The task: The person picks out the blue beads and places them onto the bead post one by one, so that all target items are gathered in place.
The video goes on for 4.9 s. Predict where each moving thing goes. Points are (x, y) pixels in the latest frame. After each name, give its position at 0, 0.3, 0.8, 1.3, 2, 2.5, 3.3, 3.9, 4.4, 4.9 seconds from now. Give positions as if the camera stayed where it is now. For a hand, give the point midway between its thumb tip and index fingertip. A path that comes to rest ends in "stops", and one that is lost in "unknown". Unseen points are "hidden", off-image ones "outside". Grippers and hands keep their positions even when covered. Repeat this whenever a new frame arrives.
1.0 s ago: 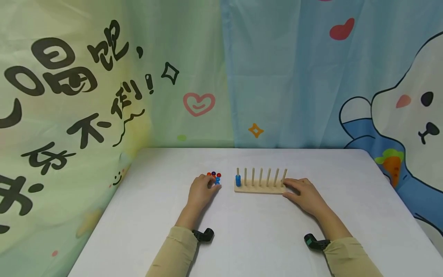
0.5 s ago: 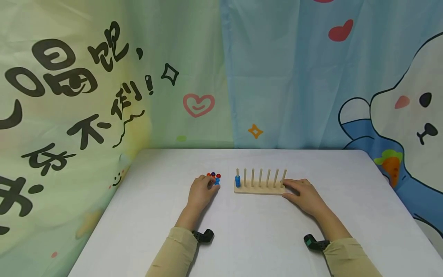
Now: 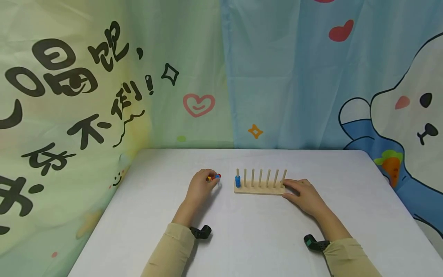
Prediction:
light blue bead: (218, 176) (220, 171) (232, 166) (237, 168) (238, 174) stops
left hand: (223, 176) (227, 171) (238, 166) (243, 167) (243, 174) (243, 175) (225, 179) (222, 180) (224, 182) (227, 176)

